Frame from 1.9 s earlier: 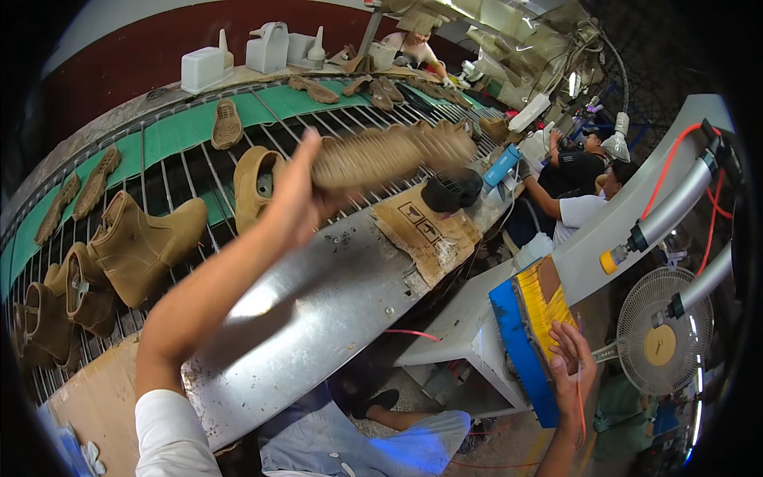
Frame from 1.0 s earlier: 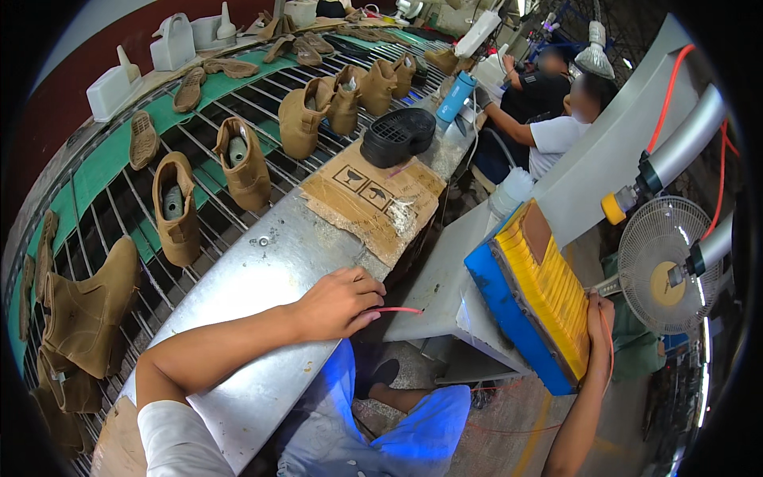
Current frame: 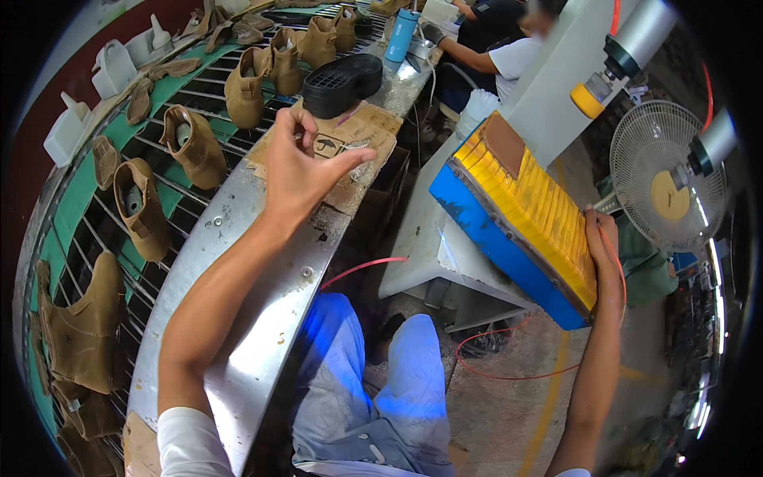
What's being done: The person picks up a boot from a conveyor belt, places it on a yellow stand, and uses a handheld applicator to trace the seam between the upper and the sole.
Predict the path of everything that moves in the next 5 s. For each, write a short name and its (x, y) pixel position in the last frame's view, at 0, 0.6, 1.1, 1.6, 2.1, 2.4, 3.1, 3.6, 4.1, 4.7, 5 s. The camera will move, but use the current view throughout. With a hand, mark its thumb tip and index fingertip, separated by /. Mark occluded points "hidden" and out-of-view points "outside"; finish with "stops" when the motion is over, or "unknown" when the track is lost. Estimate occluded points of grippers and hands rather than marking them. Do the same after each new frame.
pen applicator with orange tube: (600, 229) (600, 230) (595, 224) (592, 229) (598, 215) (600, 205) (595, 202) (591, 208) (596, 206) (586, 206) (591, 211)
left hand: (366, 146)/(318, 131) (338, 147)/(316, 178) (345, 162)/(325, 179) (345, 177)/(333, 179) (444, 340)/(427, 332) outside/(451, 456) (470, 301)/(476, 257) (384, 334)/(396, 310) (459, 236)/(444, 228) (351, 188)/(364, 197) (400, 298)/(394, 272)
right hand: (589, 204)/(587, 219) (589, 205)/(586, 220) (585, 204)/(583, 218) (585, 202)/(580, 214) (580, 194)/(582, 207) (580, 187)/(580, 201) (579, 184)/(576, 200) (574, 189)/(575, 210) (578, 190)/(577, 204) (569, 180)/(570, 200) (573, 187)/(573, 205)

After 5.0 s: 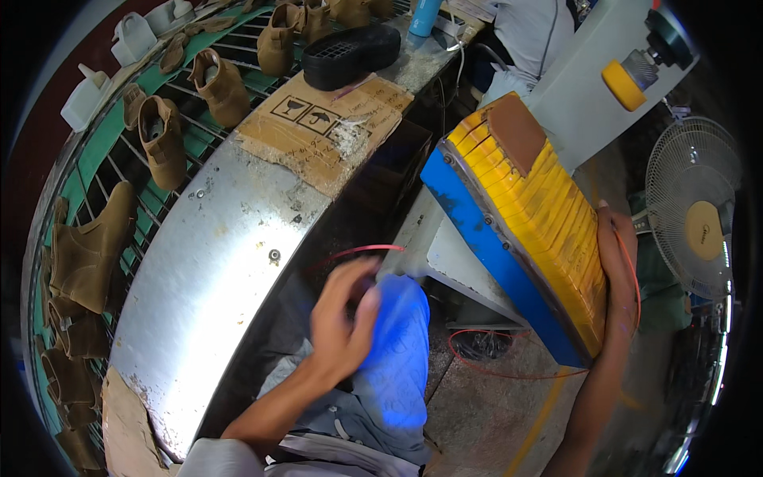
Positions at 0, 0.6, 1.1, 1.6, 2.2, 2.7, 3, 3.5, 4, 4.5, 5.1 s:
tan suede boot: (91, 253) (91, 253) (102, 235) (91, 234) (146, 248) (216, 281) (249, 303) (277, 354) (410, 334) (440, 387) (437, 382)
brown rubber sole: hidden hidden (120, 265) (127, 262) (205, 306) (161, 233) (196, 279) (187, 280) (348, 353) (396, 369) (390, 364)
pen applicator with orange tube: (618, 234) (621, 228) (617, 237) (609, 229) (344, 259) (244, 393) (303, 392) (380, 425) (443, 442) (454, 449) (465, 455)
left hand: (372, 292)/(372, 263) (105, 301)/(85, 294) (118, 269)/(98, 257) (98, 258)/(104, 252) (158, 312)/(157, 274) (204, 349)/(172, 303) (194, 273)/(241, 272) (199, 320)/(269, 281) (325, 338)/(385, 306) (387, 360)/(419, 350) (385, 345)/(422, 344)
right hand: (601, 201)/(599, 222) (603, 195)/(601, 218) (599, 205)/(601, 227) (596, 199)/(597, 222) (301, 332)/(289, 284) (188, 340)/(229, 295) (247, 355)/(266, 319) (309, 411)/(336, 379) (411, 409)/(448, 373) (448, 430)/(456, 415) (444, 424)/(454, 413)

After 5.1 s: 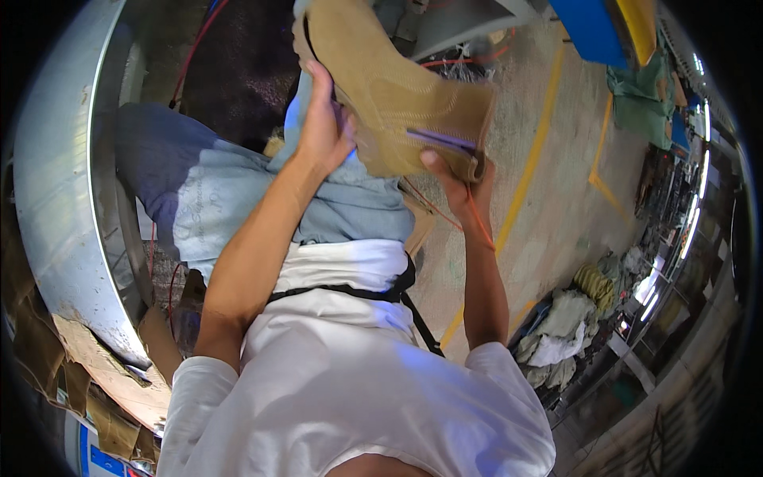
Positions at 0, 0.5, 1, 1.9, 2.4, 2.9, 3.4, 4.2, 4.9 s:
tan suede boot: (399, 89) (405, 91) (388, 107) (385, 85) hidden hidden hidden hidden hidden
brown rubber sole: (328, 89) (335, 75) (302, 77) (245, 23) hidden hidden hidden hidden outside
yellow and blue swivel stand: (608, 30) (608, 30) (608, 30) (608, 30) (608, 30) (608, 30) (608, 30) outside outside
pen applicator with orange tube: (470, 200) (471, 221) hidden hidden (640, 10) (643, 40) (640, 18) (656, 53) (677, 135)
left hand: (309, 60)/(366, 59) (381, 80)/(360, 54) (353, 65)/(329, 16) (246, 3)/outside unknown
right hand: (428, 154)/(437, 140) (428, 175)/(454, 148) (407, 203)/(430, 170) (414, 165)/(449, 122) unknown

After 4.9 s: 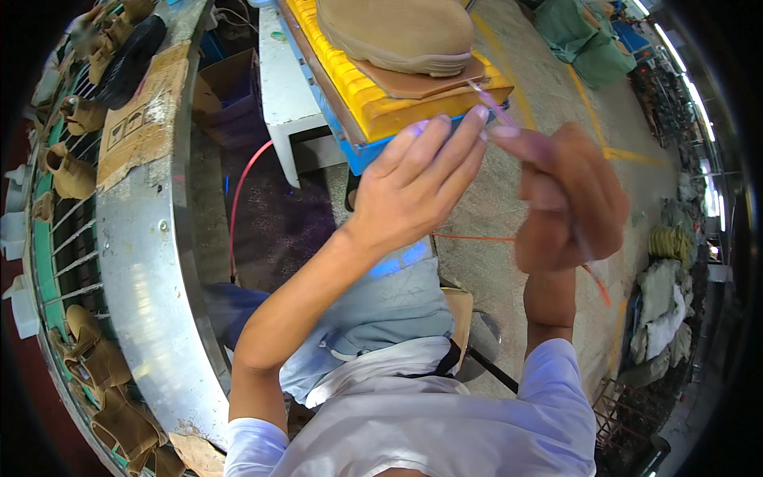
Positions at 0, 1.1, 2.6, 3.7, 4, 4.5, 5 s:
yellow and blue swivel stand: (381, 101) (378, 101) (324, 56) (326, 50) (331, 42) (341, 46) (370, 75)
pen applicator with orange tube: (507, 122) (562, 156) (362, 46) (445, 51) (470, 54) (485, 51) (485, 36)
left hand: (456, 170)/(472, 139) (472, 178)/(478, 153) (230, 76)/(178, 61) (249, 38)/(198, 21) (446, 119)/(437, 90) (434, 130)/(454, 110) (345, 125)/(362, 114)
right hand: (544, 167)/(517, 125) (545, 123)/(509, 90) (344, 36)/(326, 15) (435, 38)/(424, 18) (450, 40)/(440, 23) (462, 31)/(453, 17) (471, 20)/(444, 16)

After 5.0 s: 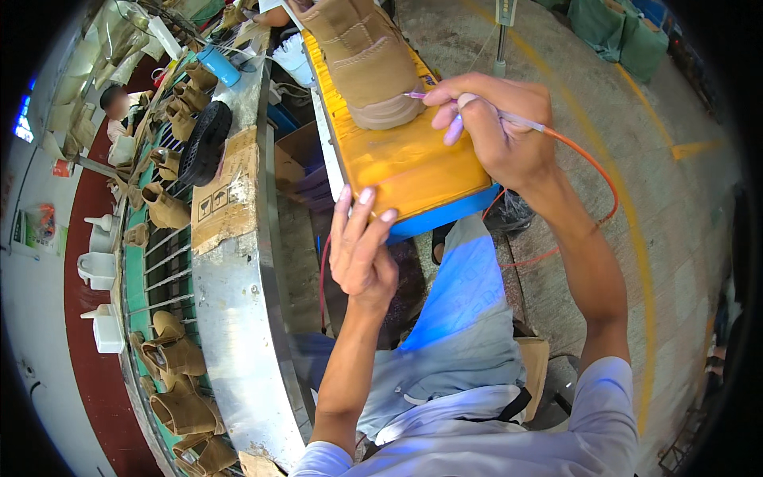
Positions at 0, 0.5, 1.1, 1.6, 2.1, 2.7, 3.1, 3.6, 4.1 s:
tan suede boot: (364, 54) (364, 54) (364, 54) (364, 54) (364, 54) (364, 54) (364, 54) (393, 4) (247, 38)
brown rubber sole: (384, 114) (384, 114) (384, 114) (384, 114) (384, 114) (384, 114) (384, 114) (309, 65) hidden
yellow and blue swivel stand: (403, 155) (364, 165) (383, 120) (388, 120) (396, 121) (403, 122) (377, 115) (358, 123) (358, 123)
pen applicator with orange tube: (483, 110) (425, 150) (418, 115) (442, 105) (473, 103) (556, 120) (512, 132) (486, 79) hidden
left hand: (375, 219)/(387, 209) (292, 207)/(298, 192) (288, 157)/(275, 138) (280, 149)/(274, 131) (271, 144)/(271, 124) (263, 111)/(276, 96) (328, 179)/(303, 154) outside (125, 116)/(160, 86)
right hand: (464, 96)/(435, 100) (421, 138)/(395, 124) (402, 104)/(384, 86) (431, 93)/(412, 77) (465, 91)/(449, 74) (548, 105)/(531, 86) (514, 87)/(483, 74) (428, 76)/(442, 35) (446, 80)/(454, 42)

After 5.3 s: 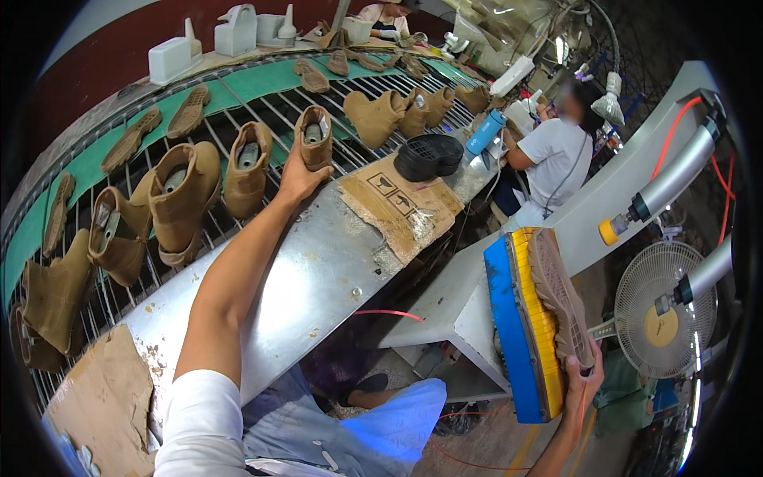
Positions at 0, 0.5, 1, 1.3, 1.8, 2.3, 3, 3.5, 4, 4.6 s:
tan suede boot: (314, 136) (329, 147) (329, 147) (329, 147) (329, 147) (329, 147) hidden hidden hidden hidden
tan suede boot: (182, 194) (182, 194) (182, 194) (182, 194) (179, 207) (364, 356) (474, 413) (439, 423) (440, 420) (436, 428)
brown rubber sole: (560, 296) (442, 256) (291, 86) (291, 86) (291, 86) (291, 86) hidden hidden hidden hidden
brown rubber sole: (181, 253) (181, 253) (181, 253) (181, 253) (203, 272) (303, 362) (416, 404) (404, 397) (414, 392) (413, 391)
pen applicator with orange tube: (584, 388) (541, 380) (552, 407) (526, 428) (399, 391) (384, 410) (469, 474) outside outside outside
left hand: (331, 169)/(307, 132) (344, 218)/(372, 225) (297, 272)/(292, 227) (198, 230)/(169, 204) (179, 235)/(178, 222) (273, 352)/(271, 332) (411, 383)/(433, 384) (403, 387)/(429, 394) (433, 415)/(429, 400) (440, 409)/(431, 378)
right hand: (574, 356)/(587, 337) (503, 369)/(536, 315) (527, 389)/(538, 363) (500, 401)/(505, 381) (364, 406)/(364, 380) (365, 379)/(373, 353) (458, 440)/(489, 428) (431, 463)/(453, 451) (431, 465)/(453, 453) (415, 476)/(429, 464)

